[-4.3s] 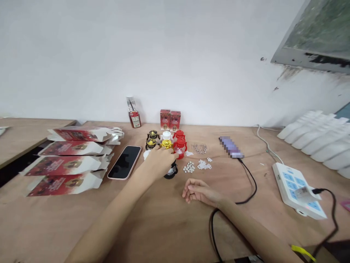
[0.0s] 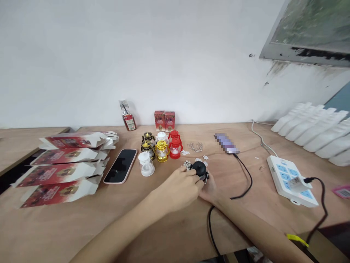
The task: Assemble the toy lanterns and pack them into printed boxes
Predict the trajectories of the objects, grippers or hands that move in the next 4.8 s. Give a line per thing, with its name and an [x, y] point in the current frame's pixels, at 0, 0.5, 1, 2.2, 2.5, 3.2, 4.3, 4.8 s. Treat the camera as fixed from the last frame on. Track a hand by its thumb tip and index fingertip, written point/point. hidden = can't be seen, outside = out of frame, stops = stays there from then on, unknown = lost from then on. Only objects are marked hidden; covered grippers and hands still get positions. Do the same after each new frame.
black toy lantern: [200, 172] [200, 172] [195, 192] [200, 183] [201, 182] [201, 181] [200, 174] [199, 172]
left hand: [197, 189]/[196, 189] [198, 187]/[193, 185] [200, 184]/[196, 186] [196, 189]/[195, 190] [196, 187]/[196, 185] [195, 186]/[199, 178] [197, 179]/[201, 160] [193, 177]/[197, 158]
right hand: [199, 168]/[197, 172] [201, 166]/[200, 168] [195, 172]/[191, 175] [199, 170]/[198, 172] [201, 170]/[200, 170] [200, 170]/[201, 170] [204, 165]/[205, 168] [205, 164]/[204, 167]

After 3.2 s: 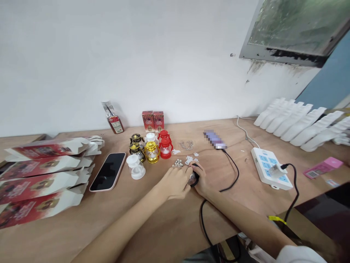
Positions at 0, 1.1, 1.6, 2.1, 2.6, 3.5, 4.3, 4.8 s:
black toy lantern: [193, 178] [191, 171] [190, 170] [191, 170] [191, 170] [190, 173] [194, 166] [195, 163]
left hand: [187, 183]/[191, 175] [188, 177]/[192, 158] [185, 175]/[188, 156] [187, 174]/[185, 165] [189, 179]/[182, 169] [192, 187]/[182, 172] [186, 171]/[185, 164] [185, 164]/[184, 157]
right hand: [192, 167]/[192, 168] [195, 163]/[196, 165] [196, 162]/[196, 164] [198, 162]/[198, 163] [197, 163]/[197, 165] [196, 163]/[195, 166] [202, 160]/[201, 162] [203, 157]/[202, 159]

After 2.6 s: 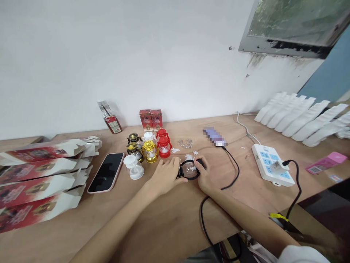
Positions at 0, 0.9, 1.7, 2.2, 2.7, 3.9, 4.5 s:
black toy lantern: [189, 169] [189, 173] [193, 165] [194, 162] [217, 152] [197, 155] [186, 167]
left hand: [187, 179]/[180, 168] [191, 187]/[180, 171] [184, 170]/[183, 163] [183, 163]/[182, 156] [191, 153]/[187, 160] [200, 170]/[194, 153] [184, 174]/[179, 163]
right hand: [195, 162]/[195, 164] [195, 162]/[194, 165] [200, 158]/[200, 161] [201, 155]/[200, 158] [221, 151]/[220, 152] [204, 150]/[197, 153] [184, 181]/[192, 157]

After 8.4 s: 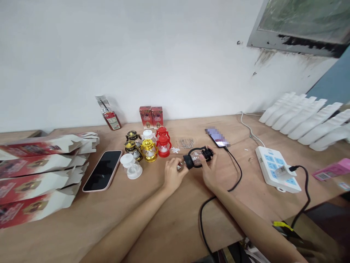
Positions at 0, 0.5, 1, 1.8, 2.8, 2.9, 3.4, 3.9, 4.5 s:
black toy lantern: [198, 157] [204, 153] [204, 152] [190, 163] stops
left hand: [184, 166]/[184, 165] [183, 160]/[184, 164] [190, 157]/[189, 159] [179, 168]/[177, 172] [176, 169]/[176, 174] [177, 169]/[176, 173] [178, 168]/[176, 174] [176, 169]/[177, 173] [175, 168]/[177, 169]
right hand: [202, 156]/[208, 148] [209, 150]/[214, 144] [215, 147]/[214, 145] [195, 158]/[198, 150] [193, 160]/[196, 151] [194, 160]/[197, 151] [194, 159]/[197, 150] [194, 160]/[196, 152] [194, 161]/[200, 153]

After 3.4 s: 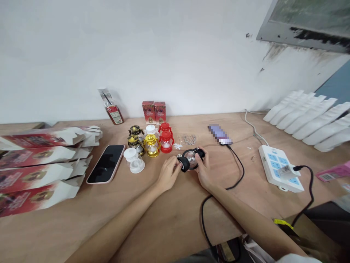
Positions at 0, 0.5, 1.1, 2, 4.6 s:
black toy lantern: [191, 159] [191, 160] [192, 159] [193, 157] [149, 157]
left hand: [181, 163]/[179, 169] [178, 165]/[179, 168] [177, 163]/[179, 164] [175, 161]/[175, 164] [189, 169]/[190, 159]
right hand: [197, 155]/[200, 146] [197, 156]/[199, 148] [197, 157]/[203, 149] [199, 154]/[203, 149] [155, 146]/[155, 133]

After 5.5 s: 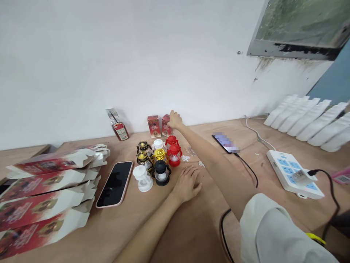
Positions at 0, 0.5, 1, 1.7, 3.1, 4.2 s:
red printed box: [167, 125] [211, 136] [205, 182] [193, 161] [209, 177] [229, 148]
left hand: [201, 185]/[201, 173] [198, 179]/[191, 159] [203, 188]/[198, 171] [195, 167]/[183, 151] [189, 177]/[192, 183] [175, 166]/[168, 155]
right hand: [168, 124]/[171, 114] [211, 132]/[228, 118] [252, 141]/[271, 116] [207, 170]/[202, 158] unknown

